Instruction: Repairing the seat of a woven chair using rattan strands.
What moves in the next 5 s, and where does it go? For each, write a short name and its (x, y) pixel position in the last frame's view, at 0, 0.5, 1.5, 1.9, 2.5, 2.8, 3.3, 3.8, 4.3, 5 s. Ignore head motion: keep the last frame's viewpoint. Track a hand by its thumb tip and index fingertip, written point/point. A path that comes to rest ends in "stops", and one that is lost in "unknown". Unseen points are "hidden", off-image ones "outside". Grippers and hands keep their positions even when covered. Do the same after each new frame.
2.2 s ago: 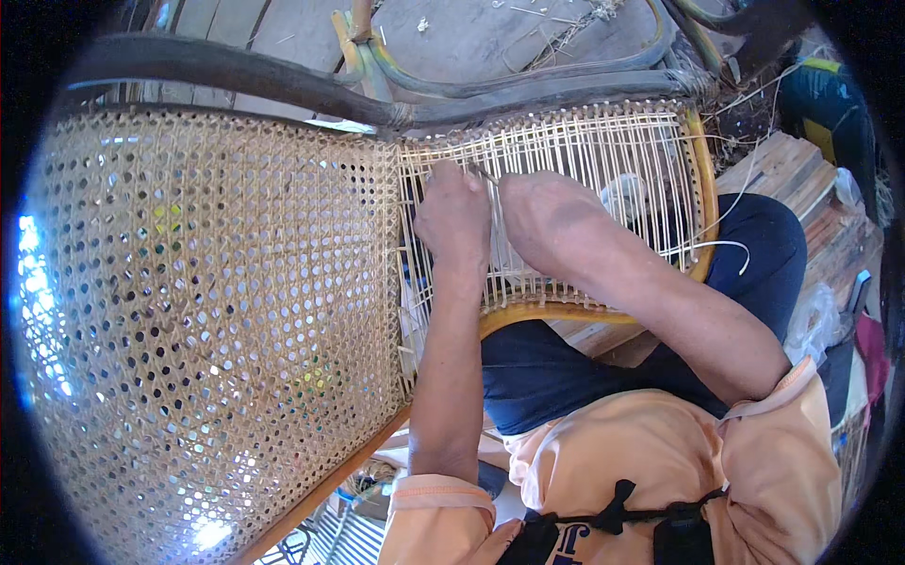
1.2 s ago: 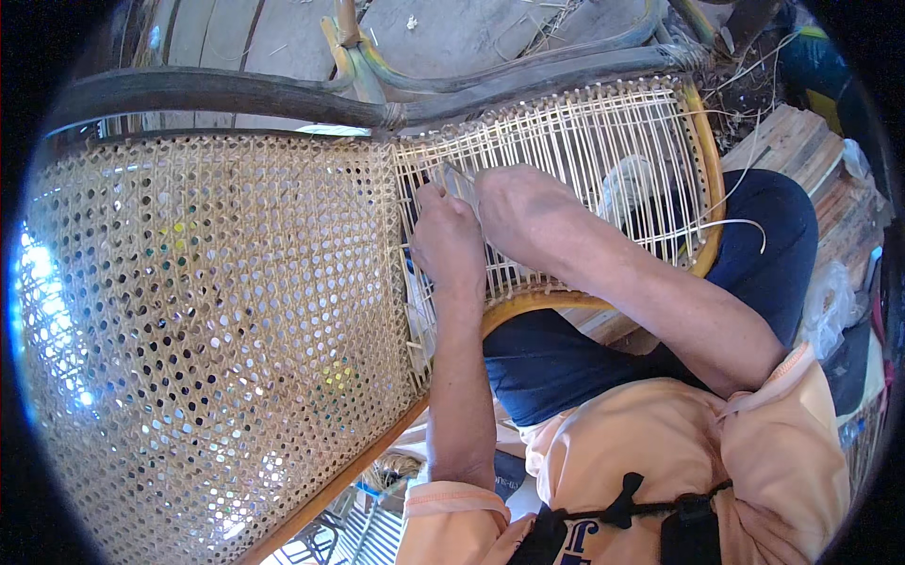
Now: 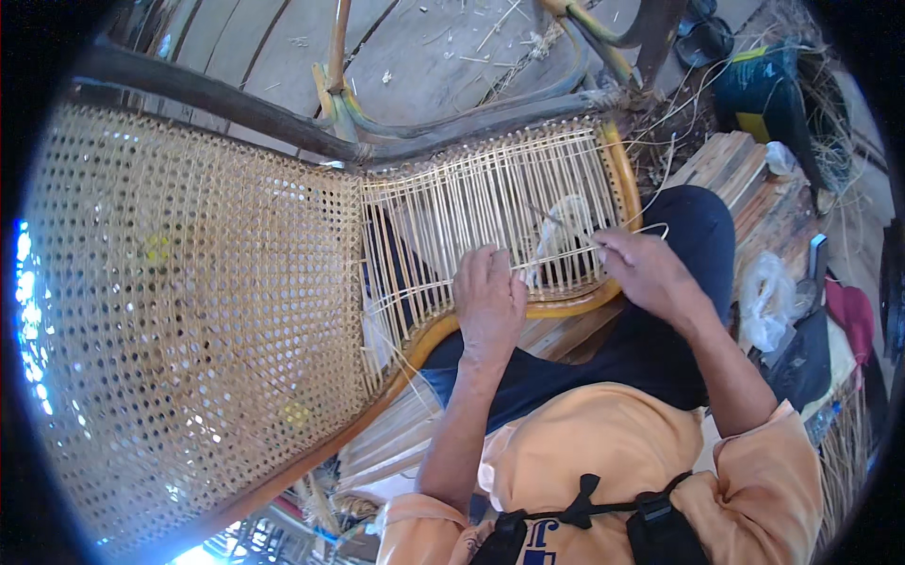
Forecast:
thin metal awl: (563, 226) hidden hidden (607, 147) (605, 140) (592, 151) (568, 170) (768, 183) hidden hidden
left hand: (512, 278)/(503, 254) (515, 195)/(516, 184) (553, 268)/(545, 238) (558, 288)/(549, 263) (556, 285)/(548, 267) (551, 288)/(546, 268) (558, 289)/(552, 264) (548, 279)/(546, 257) (531, 263)/(525, 240) (528, 194)/(493, 167)
right hand: (606, 252)/(601, 243) (615, 191)/(620, 193) (621, 123)/(630, 125) (630, 114)/(638, 115) (633, 117)/(638, 120) (623, 131)/(629, 131) (589, 129)/(598, 130) (766, 233)/(758, 231) (683, 381)/(683, 375) (722, 390)/(741, 370)

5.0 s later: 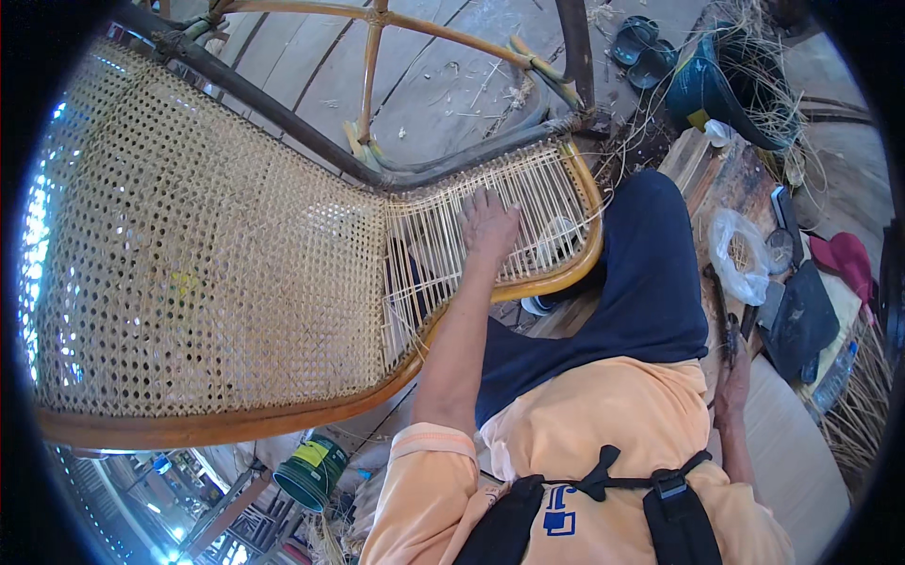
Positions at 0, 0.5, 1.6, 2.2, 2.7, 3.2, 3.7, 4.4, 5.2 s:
knife with long curved black handle: (723, 322) (639, 234) (633, 222) (715, 328) stops
small white-tipped glue applicator stick: hidden hidden hidden hidden hidden hidden hidden (685, 120) (796, 146)
left hand: (516, 207)/(488, 191) (539, 188)/(531, 177) (564, 165)/(562, 162) (553, 168)/(550, 165) (553, 169)/(548, 166) (556, 171)/(556, 165) (554, 217)/(551, 201) (663, 132)/(644, 84) (660, 109)/(643, 107)
right hand: (725, 361)/(739, 336) (601, 186)/(609, 214) (583, 166)/(597, 190) (748, 171)/(748, 168) (657, 149)/(655, 152) (630, 170)/(628, 172) (636, 159)/(636, 161) (718, 125)/(718, 123) (815, 182)/(811, 181)

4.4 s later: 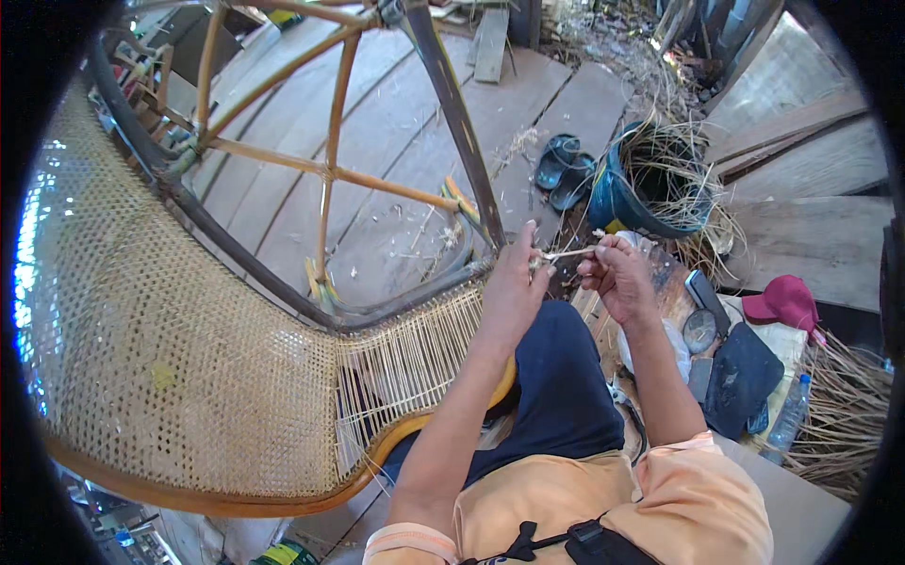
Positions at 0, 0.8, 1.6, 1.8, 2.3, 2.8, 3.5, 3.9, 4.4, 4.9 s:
small white-tipped glue applicator stick: (568, 253) (681, 238) (624, 264) (632, 279) (646, 285) (641, 289) hidden hidden hidden hidden
left hand: (546, 270)/(528, 230) (549, 245)/(536, 245) (625, 231)/(613, 218) (597, 247)/(591, 234) (612, 281)/(605, 266) (609, 288)/(599, 279) (414, 425)/(410, 414) (406, 526)/(394, 526) (441, 517)/(431, 521) (411, 469)/(411, 473)
right hand: (601, 247)/(602, 244) (706, 262)/(702, 263) (652, 278)/(652, 266) (671, 286)/(670, 275) (679, 292)/(679, 280) (676, 298)/(674, 284) (671, 267)/(667, 257) (649, 267)/(650, 259) (678, 269)/(673, 262) (674, 267)/(669, 265)

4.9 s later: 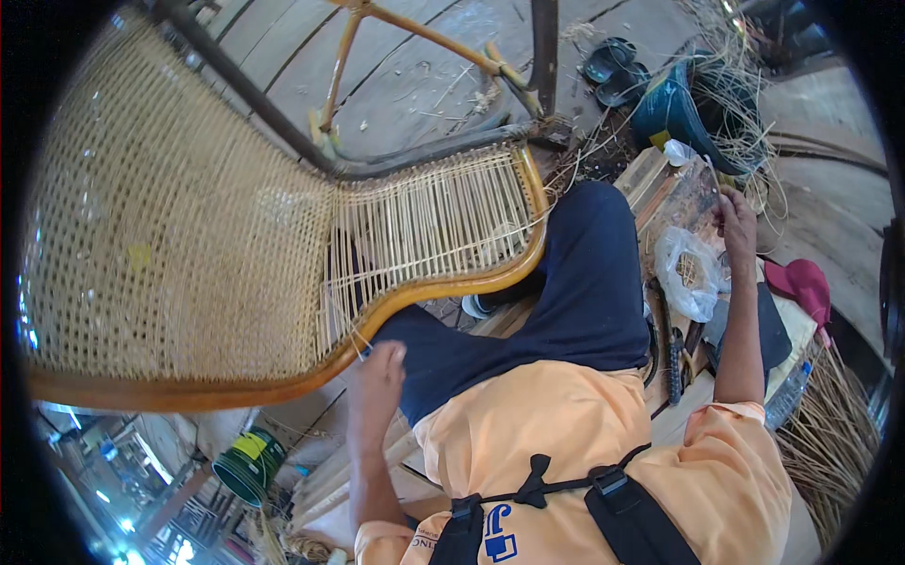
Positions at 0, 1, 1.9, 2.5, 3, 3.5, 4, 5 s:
small white-tipped glue applicator stick: hidden (687, 160) (596, 152) (544, 172) (531, 172) (531, 171) (524, 173) (621, 150)
left hand: (402, 353)/(402, 358) (491, 172)/(493, 162) (510, 175)/(510, 174) (512, 174)/(510, 178) (509, 174)/(509, 178) (509, 174)/(507, 178) (505, 174)/(505, 179) (494, 177)/(484, 183)
right hand: (724, 195)/(718, 192) (698, 162)/(698, 165) (619, 151)/(613, 156) (558, 170)/(557, 173) (551, 172)/(548, 172) (549, 170)/(548, 172) (545, 171)/(546, 178) (640, 164)/(632, 162)

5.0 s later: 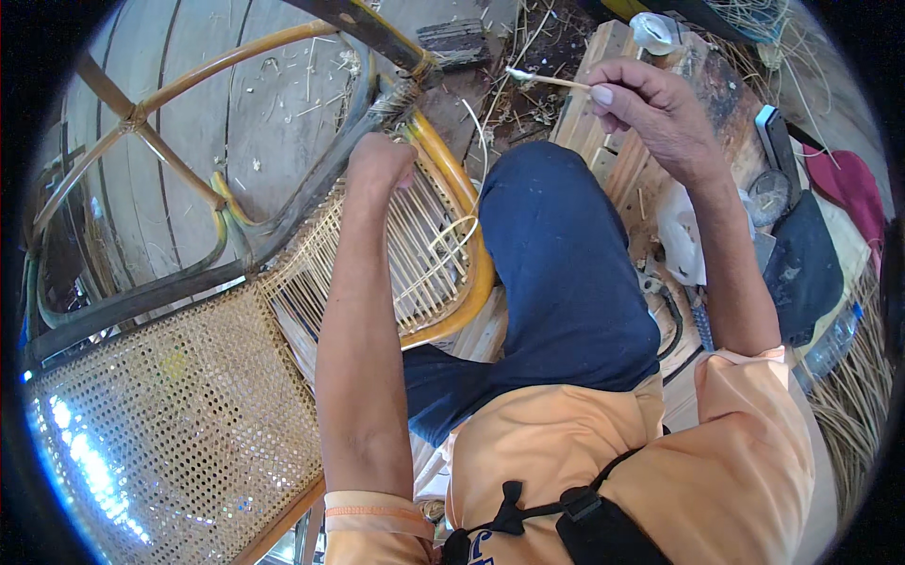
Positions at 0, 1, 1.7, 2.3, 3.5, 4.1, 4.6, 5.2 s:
small white-tipped glue applicator stick: (552, 81) hidden hidden hidden hidden (690, 43) (690, 43) hidden
long loose rattan strand: (524, 36) (524, 36) (524, 36) (524, 36) (524, 36) (524, 36) (524, 36) (556, 25)
left hand: (404, 164)/(398, 174) (384, 177)/(386, 169) (421, 172)/(408, 152) (443, 277)/(427, 252) (445, 345)/(429, 329) (451, 358)/(447, 343) (431, 340)/(440, 344) (436, 352)/(438, 376)
right hand: (594, 96)/(580, 94) (524, 76)/(510, 58) (440, 148)/(427, 145) (425, 128)/(462, 112) (468, 212)/(471, 202) (692, 229)/(710, 231) (516, 36)/(519, 46) (548, 16)/(552, 10)

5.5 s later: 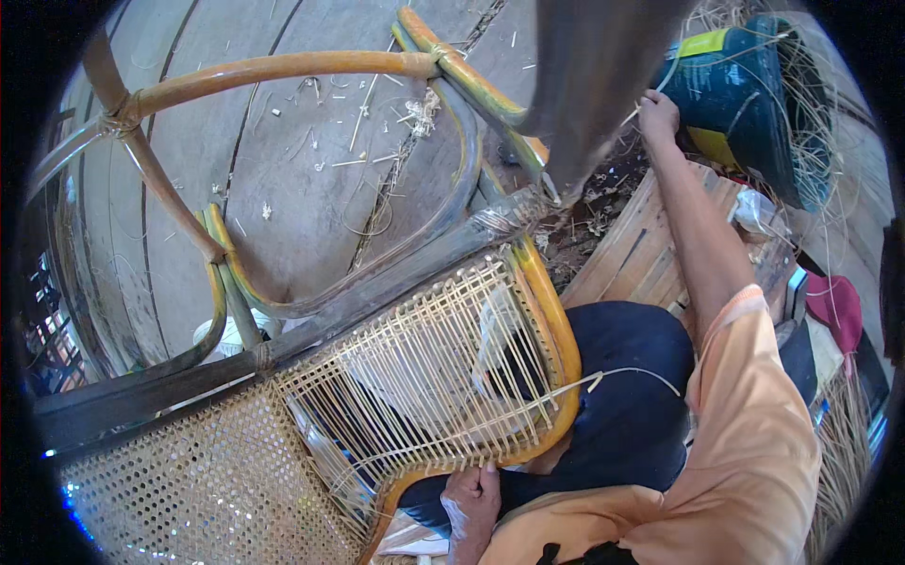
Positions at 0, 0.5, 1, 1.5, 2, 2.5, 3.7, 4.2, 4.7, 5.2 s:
long loose rattan strand: (643, 105) (796, 303) (603, 541) outside (539, 548) (545, 536) (519, 560) (527, 542) (521, 526) hidden
left hand: (489, 464)/(483, 486) (495, 482)/(482, 472) outside outside/(406, 557) (518, 542)/(523, 528) (475, 544)/(473, 537) (410, 564)/(411, 559) (393, 546)/(396, 542) (387, 538)/(391, 533) outside
right hand: (636, 99)/(642, 94) (790, 278)/(780, 256) (588, 538)/(578, 531) unknown

